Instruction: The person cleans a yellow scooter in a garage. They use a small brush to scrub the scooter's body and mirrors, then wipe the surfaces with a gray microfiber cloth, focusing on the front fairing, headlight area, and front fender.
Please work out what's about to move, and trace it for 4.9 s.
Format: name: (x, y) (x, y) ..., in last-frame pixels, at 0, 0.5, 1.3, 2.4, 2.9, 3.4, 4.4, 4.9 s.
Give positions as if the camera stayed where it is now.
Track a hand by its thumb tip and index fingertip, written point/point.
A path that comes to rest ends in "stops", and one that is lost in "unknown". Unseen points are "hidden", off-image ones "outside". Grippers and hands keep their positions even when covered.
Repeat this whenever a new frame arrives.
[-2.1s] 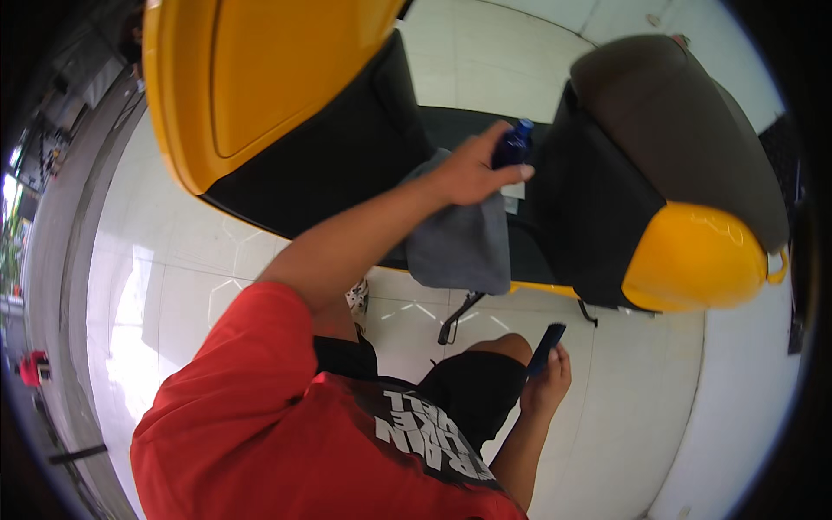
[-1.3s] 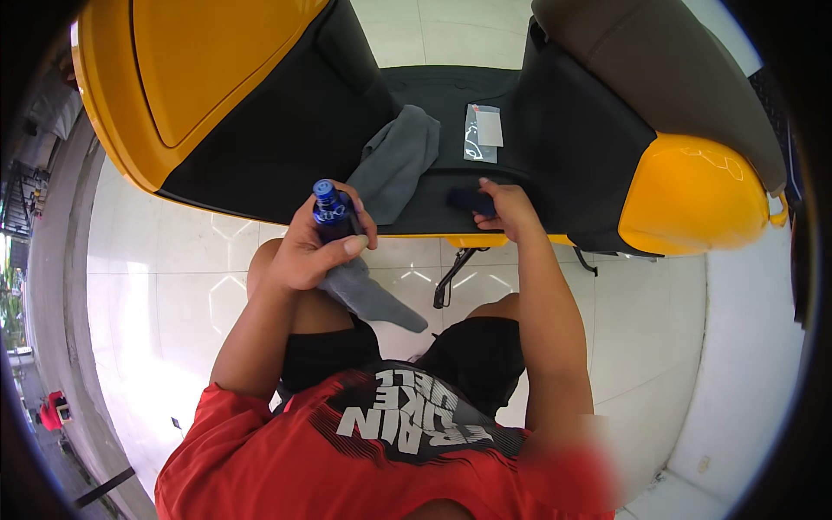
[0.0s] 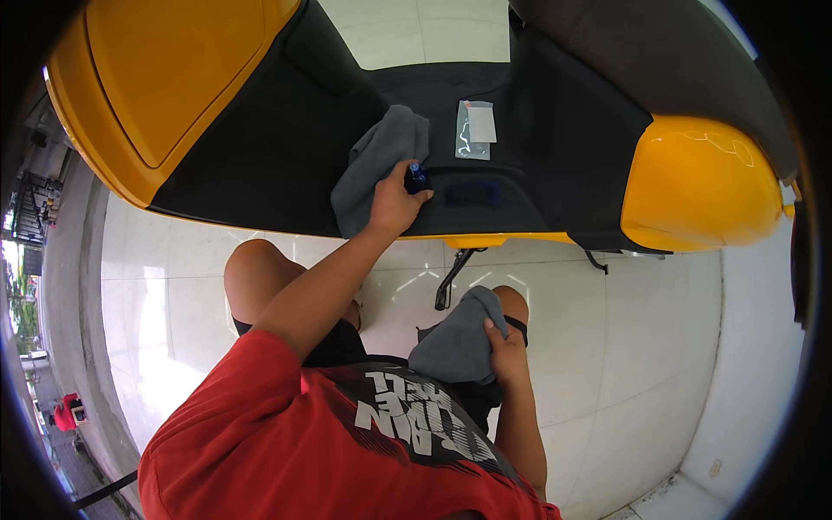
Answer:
gray microfiber cloth: (459, 339) (424, 325) (292, 302) (290, 474) outside hidden outside (295, 411)
left hand: (431, 195)/(415, 161) (412, 209)/(383, 169) (287, 315)/(294, 294) (278, 464)/(283, 456) (116, 509)/(128, 511) unknown
right hand: (486, 319)/(477, 327) (436, 311)/(435, 311) (322, 271)/(317, 258) (292, 507)/(308, 500) outside unknown

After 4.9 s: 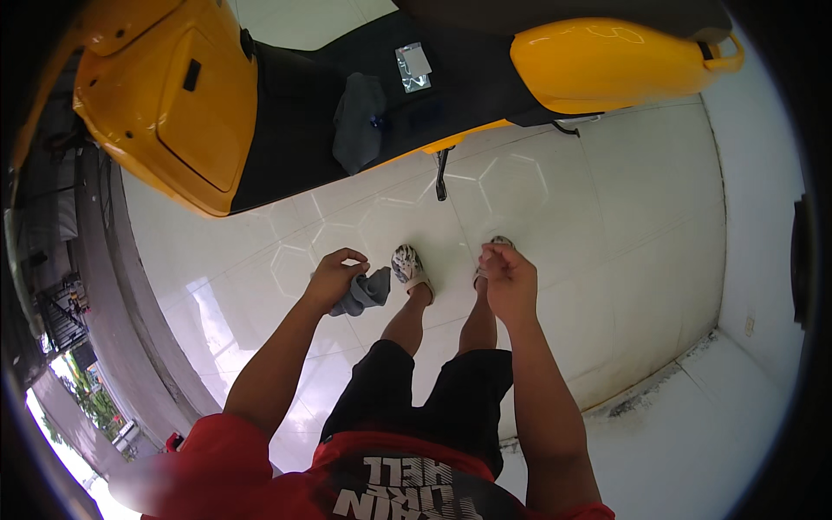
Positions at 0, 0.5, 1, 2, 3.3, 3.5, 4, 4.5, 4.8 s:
small blue bottle: (377, 122) (377, 122) (377, 122) (377, 122) (376, 123) (381, 130) (411, 168) (417, 171) (416, 174)
dark blue applicator pad: (426, 120) (425, 116) (438, 166) (444, 204) (439, 141) (442, 141) (436, 170) (438, 176) (436, 178)
gray microfiber cloth: (361, 292) (447, 292) (441, 207) (443, 244) (397, 156) (402, 169) (397, 220) (402, 224) (401, 227)
left hand: (366, 265)/(364, 266) (440, 264)/(441, 266) (437, 177)/(438, 181) (437, 219)/(440, 213) (394, 127)/(366, 119) (401, 142)/(381, 134) (414, 195)/(399, 185) (415, 198)/(403, 190) (415, 202)/(402, 195)
right hand: (484, 253)/(482, 247) (440, 123)/(435, 109) (443, 182)/(445, 160) (455, 208)/(453, 188) (450, 137)/(440, 131) (454, 136)/(442, 132) (444, 164)/(432, 165) (447, 168)/(435, 173) (446, 170)/(434, 174)

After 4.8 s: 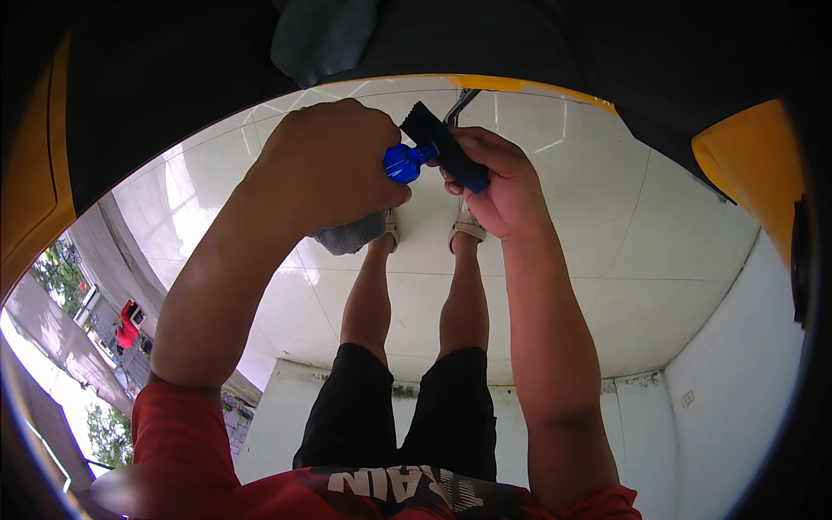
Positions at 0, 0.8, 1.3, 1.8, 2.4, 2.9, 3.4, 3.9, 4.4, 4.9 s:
small blue bottle: (402, 162) (393, 82) (372, 9) (376, 11) (376, 11) (376, 11) hidden hidden hidden hidden
dark blue applicator pad: (446, 148) (467, 161) (497, 264) (511, 321) (428, 429) outside hidden hidden hidden hidden
gray microfiber cloth: (351, 234) (377, 156) (394, 74) (363, 128) (315, 361) (208, 405) (141, 305) (89, 174) (89, 163) (89, 154)
left hand: (389, 193)/(371, 163) (407, 112)/(399, 66) (396, 26)/outside (364, 95)/(302, 40) (317, 371)/(329, 328) (204, 406)/(200, 377) (131, 304)/(134, 275) (82, 169)/(91, 155) (86, 160)/(95, 151) (91, 142)/(100, 132)
right hand: (470, 138)/(445, 135) (497, 158)/(469, 150) (517, 262)/(499, 248) (531, 330)/(517, 307) (438, 437)/(440, 425) outside unknown

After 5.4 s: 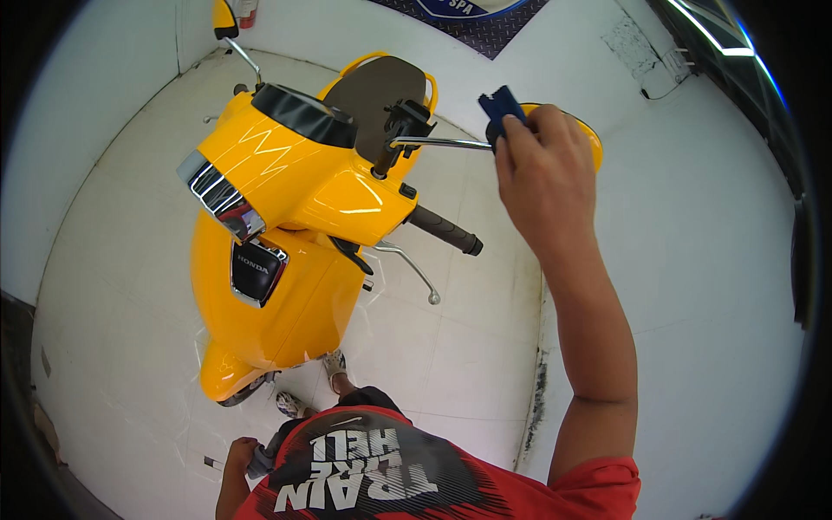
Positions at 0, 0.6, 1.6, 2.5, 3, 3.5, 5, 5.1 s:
dark blue applicator pad: (504, 114) (558, 169) (544, 153) (494, 148) (556, 144) (483, 162) (115, 459) (110, 455)
gray microfiber cloth: (261, 460) hidden (246, 460) (257, 464) hidden hidden (157, 515) (152, 513)
left hand: (258, 443)/(259, 442) (213, 439)/(213, 435) (232, 446)/(233, 446) (248, 450)/(250, 450) (195, 436)/(198, 435) (195, 438)/(194, 438) (142, 502)/(149, 508) (133, 497)/(140, 503)
right hand: (513, 146)/(515, 128) (532, 181)/(555, 179) (532, 170)/(543, 157) (497, 171)/(502, 155) (538, 161)/(558, 153) (504, 170)/(492, 159) (121, 459)/(112, 450) (115, 455)/(106, 445)

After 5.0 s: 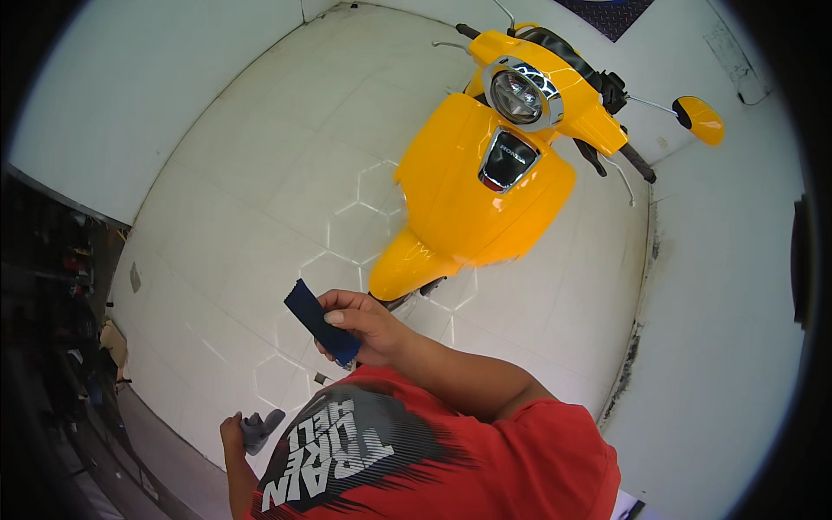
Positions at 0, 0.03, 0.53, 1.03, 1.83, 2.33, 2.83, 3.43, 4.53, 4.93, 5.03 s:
dark blue applicator pad: (321, 322) (317, 316) (291, 208) (324, 54) outside outside outside outside outside outside outside
gray microfiber cloth: (260, 428) (254, 425) (236, 301) (251, 190) (288, 78) (313, 61) (338, 45) outside (366, 23) (369, 30) (376, 30)
left hand: (246, 412)/(251, 420) (237, 406)/(242, 414) (221, 281)/(217, 285) (212, 233)/(212, 235) (294, 65)/(289, 71) (302, 46)/(298, 48) (342, 34)/(337, 35) (371, 5)/(367, 4) (379, 20)/(376, 19) (382, 35)/(379, 35) (388, 35)/(385, 35)
right hand: (338, 319)/(319, 311) (331, 313)/(312, 305) (298, 203)/(286, 194) (329, 54)/(328, 48) outside outside outside outside outside outside outside

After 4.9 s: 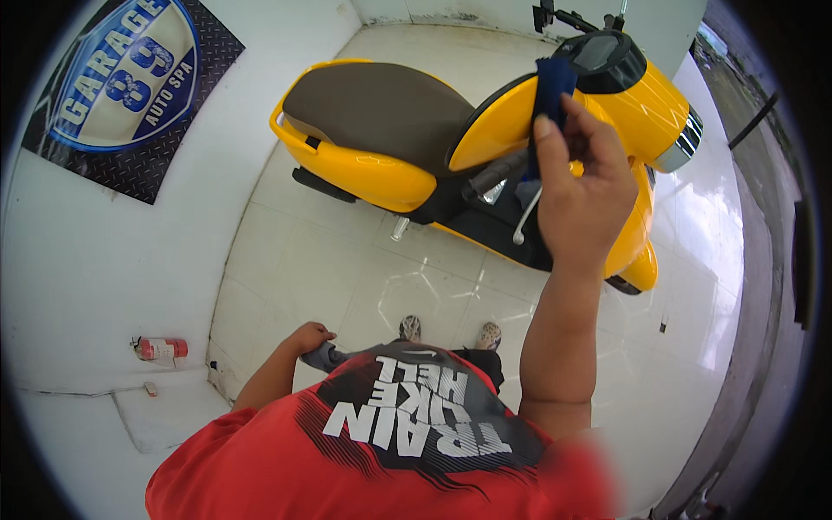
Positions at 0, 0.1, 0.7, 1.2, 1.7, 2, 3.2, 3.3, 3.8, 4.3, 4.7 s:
dark blue applicator pad: (550, 107) (547, 110) (491, 167) (447, 239) (563, 473) outside (784, 352) hidden (777, 208) (746, 123) (686, 40)
gray microfiber cloth: (325, 356) (318, 346) (305, 315) (346, 319) (390, 323) (474, 365) (691, 317) (706, 308) (710, 224) (679, 184) (679, 209)
left hand: (334, 336)/(327, 340) (329, 327)/(322, 331) (308, 298)/(303, 302) (320, 316)/(315, 315) (402, 312)/(394, 308) (489, 370)/(485, 363) (705, 313)/(700, 306) (715, 308)/(707, 297) (716, 218)/(707, 212) (680, 185)/(667, 185) (681, 200)/(669, 209)
right hand: (531, 130)/(549, 104) (534, 135)/(553, 114) (519, 181)/(527, 163) (460, 250)/(463, 229) (565, 486)/(574, 471) outside (786, 353)/(783, 347) unknown

